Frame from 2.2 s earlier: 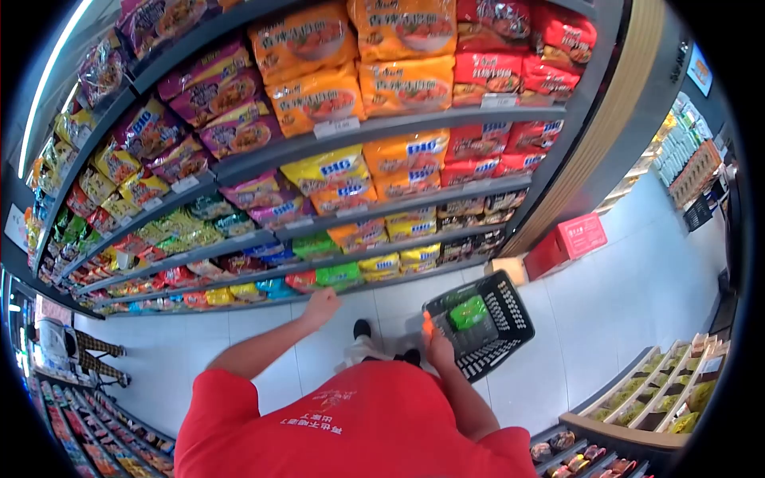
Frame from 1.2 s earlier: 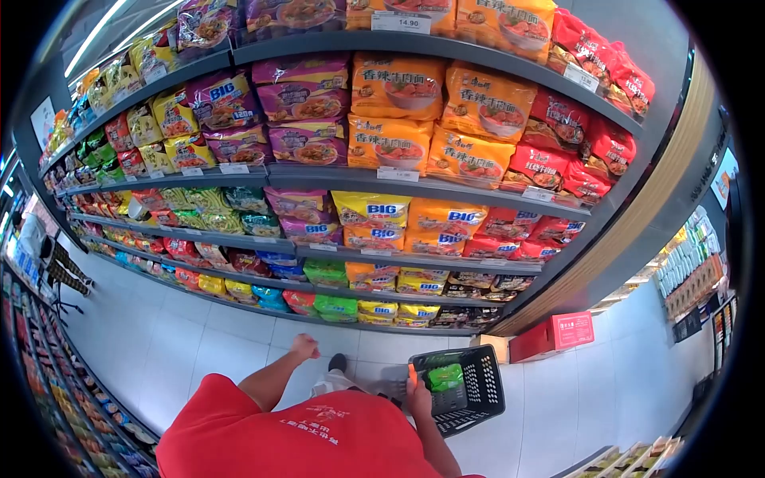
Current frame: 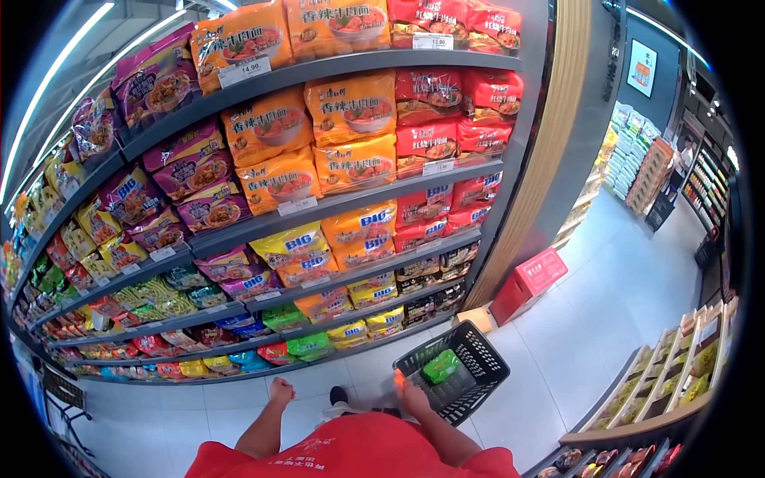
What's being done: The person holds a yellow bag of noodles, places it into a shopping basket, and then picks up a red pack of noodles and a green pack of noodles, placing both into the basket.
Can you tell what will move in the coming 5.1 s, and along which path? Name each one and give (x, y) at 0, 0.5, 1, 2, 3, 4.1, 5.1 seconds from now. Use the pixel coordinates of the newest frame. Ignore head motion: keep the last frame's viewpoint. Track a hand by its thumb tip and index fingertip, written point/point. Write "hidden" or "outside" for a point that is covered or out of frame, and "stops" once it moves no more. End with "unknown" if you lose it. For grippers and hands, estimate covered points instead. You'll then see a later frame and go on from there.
black shopping basket with orange handle: (453, 370) (454, 371) (454, 370) (450, 370) (446, 374) (424, 389) (378, 417)
left hand: (291, 386)/(287, 385) (282, 395)/(278, 391) (286, 384)/(287, 384) (285, 391)/(283, 390) (288, 384)/(285, 385) (253, 435)/(255, 433) (236, 475)/(237, 474)
right hand: (396, 386)/(406, 387) (396, 386)/(406, 388) (396, 386)/(406, 389) (393, 390)/(404, 381) (393, 390)/(403, 386) (398, 389)/(408, 390) (362, 421)/(376, 425)

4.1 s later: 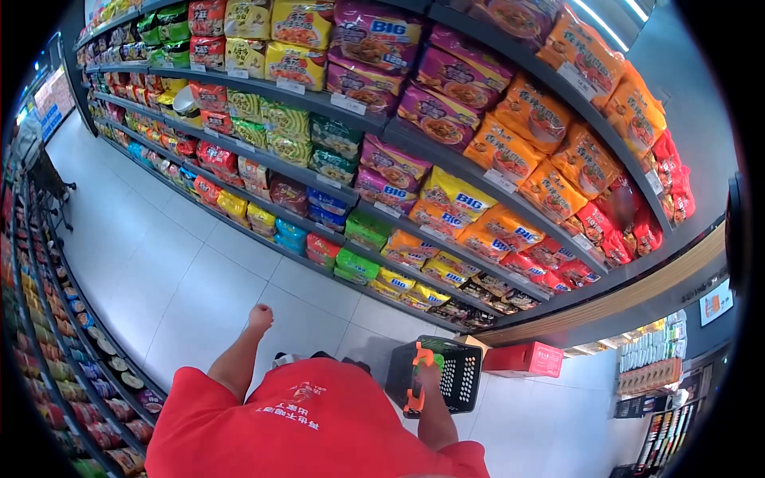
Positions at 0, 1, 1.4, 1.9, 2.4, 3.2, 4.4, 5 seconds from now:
black shopping basket with orange handle: (438, 375) (391, 372) (392, 359) (393, 360) (374, 344) (341, 310) (349, 332) (351, 337)
left hand: (268, 312)/(270, 311) (208, 333)/(210, 332) (200, 338)/(203, 338) (231, 250)/(234, 251) (265, 224)/(266, 227) (236, 227)/(236, 229) (251, 224)/(251, 226) (260, 236)/(258, 235)
right hand: (420, 361)/(424, 367) (375, 366)/(381, 377) (379, 340)/(377, 347) (381, 330)/(380, 334) (362, 313)/(360, 320) (309, 305)/(312, 319) (299, 313)/(304, 319) (298, 312)/(305, 320)

